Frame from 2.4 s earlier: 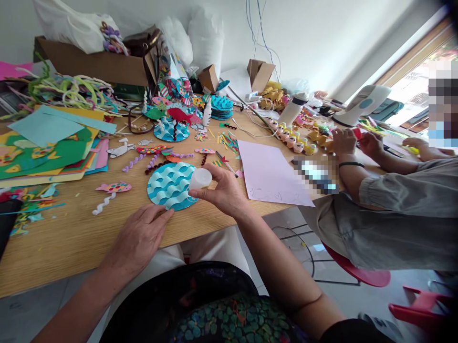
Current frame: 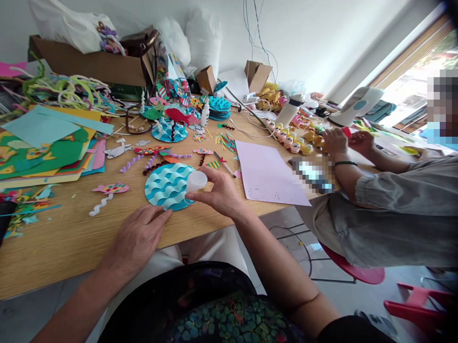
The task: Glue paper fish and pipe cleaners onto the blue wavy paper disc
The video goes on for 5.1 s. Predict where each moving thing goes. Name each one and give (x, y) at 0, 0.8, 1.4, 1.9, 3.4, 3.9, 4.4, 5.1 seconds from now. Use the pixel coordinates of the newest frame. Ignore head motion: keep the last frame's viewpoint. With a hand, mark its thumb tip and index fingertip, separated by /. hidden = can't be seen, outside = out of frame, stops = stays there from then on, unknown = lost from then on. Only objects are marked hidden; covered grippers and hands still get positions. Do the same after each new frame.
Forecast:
white glue bottle with yellow label: (196, 183) (196, 182) (194, 182) (201, 179) (197, 179) (202, 177) (195, 180) (229, 172)
right hand: (182, 195)/(192, 185) (184, 195)/(192, 184) (183, 194)/(191, 184) (187, 192)/(195, 182) (184, 193)/(192, 183) (188, 190)/(195, 180) (182, 194)/(192, 183) (233, 169)/(232, 166)

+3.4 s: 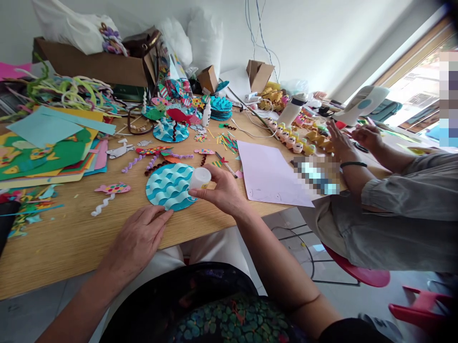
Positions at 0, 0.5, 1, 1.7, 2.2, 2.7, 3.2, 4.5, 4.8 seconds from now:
white glue bottle with yellow label: (200, 179) (205, 178) (198, 181) (232, 172) (232, 171) (229, 158) (213, 171) (223, 148) (223, 147)
left hand: (163, 223)/(175, 211) (163, 223)/(174, 211) (163, 224)/(173, 210) (164, 225)/(172, 211) (163, 225)/(171, 213) (158, 240)/(172, 227) (221, 216)/(215, 182) (204, 227)/(220, 217) (202, 226)/(219, 216)
right hand: (186, 193)/(195, 183) (190, 191)/(198, 180) (185, 194)/(195, 183) (236, 169)/(235, 166) (238, 163)/(238, 166) (240, 155)/(239, 155) (220, 174)/(222, 179) (222, 149)/(226, 150) (223, 147)/(228, 150)

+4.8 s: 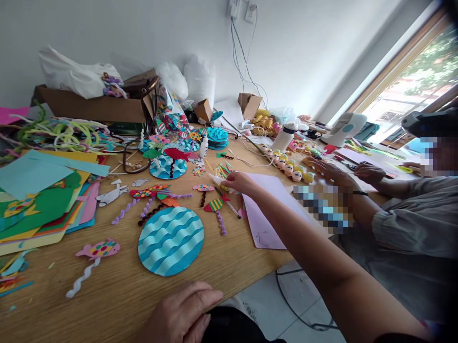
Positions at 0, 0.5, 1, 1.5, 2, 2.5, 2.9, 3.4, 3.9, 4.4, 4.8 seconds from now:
striped paper fish on purple pipe cleaner: (215, 205) (215, 205) (227, 180) (178, 198) (152, 232) (183, 197) (178, 204) (179, 214) (187, 206) (198, 215) (195, 229)
left hand: (206, 313)/(227, 299) outside outside/(194, 340) (171, 271)/(171, 253) (173, 280)/(169, 275) (173, 272)/(171, 256) (181, 266)/(176, 262) (183, 264)/(179, 262) (186, 267)/(182, 263) (167, 273)/(168, 269) (157, 292)/(164, 283)
right hand: (222, 182)/(227, 184) (218, 221)/(222, 221) (229, 208)/(232, 212) (172, 249)/(177, 250) (159, 267)/(162, 268) (174, 247)/(181, 247) (170, 252)/(181, 250) (170, 250)/(176, 250) (180, 252)/(186, 252) (190, 250)/(190, 246) (193, 254)/(191, 252)

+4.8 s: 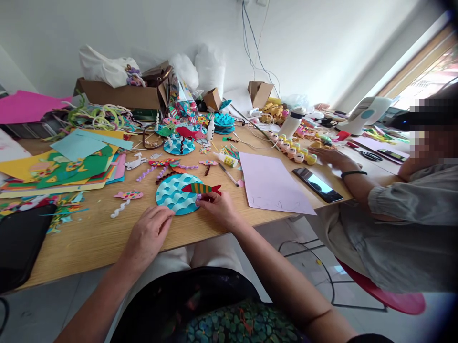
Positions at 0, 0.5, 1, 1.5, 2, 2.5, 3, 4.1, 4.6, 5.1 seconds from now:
striped paper fish on purple pipe cleaner: (200, 189) (201, 188) (200, 188) (199, 190) (197, 191) (197, 190) (198, 190) (196, 191) (196, 191) (190, 194)
left hand: (171, 217)/(175, 215) (180, 218)/(188, 214) (182, 218)/(193, 212) (189, 216)/(199, 210) (190, 215)/(198, 211) stops

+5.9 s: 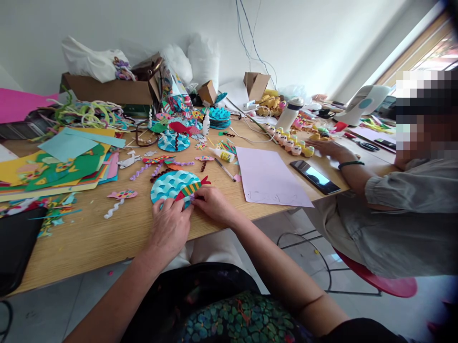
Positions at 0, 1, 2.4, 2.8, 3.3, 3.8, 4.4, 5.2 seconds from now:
striped paper fish on purple pipe cleaner: (190, 190) (194, 187) (196, 185) (194, 185) (194, 183) (195, 181) (194, 183) (191, 187)

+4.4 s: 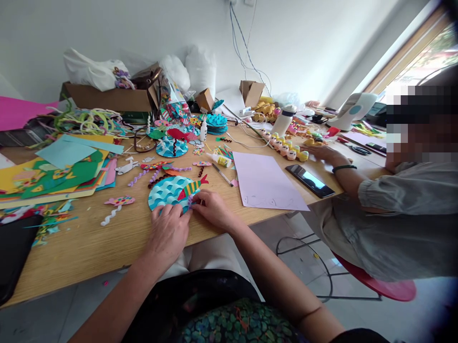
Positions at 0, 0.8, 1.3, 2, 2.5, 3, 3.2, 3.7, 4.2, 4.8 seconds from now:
left hand: (186, 218)/(192, 212) (186, 218)/(191, 213) (187, 219)/(192, 212) (189, 220)/(193, 212) (188, 221)/(194, 214) (189, 219)/(194, 218) (189, 218)/(195, 218) (187, 219)/(194, 218) (184, 221)/(192, 219) (149, 228)/(158, 223)
right hand: (193, 206)/(191, 205) (196, 209)/(191, 212) (198, 209)/(189, 210) (197, 209)/(189, 211) (197, 211)/(189, 212) (195, 214)/(192, 217) (195, 215)/(192, 217) (194, 214)/(192, 217) (197, 213)/(190, 213) (213, 212)/(203, 212)

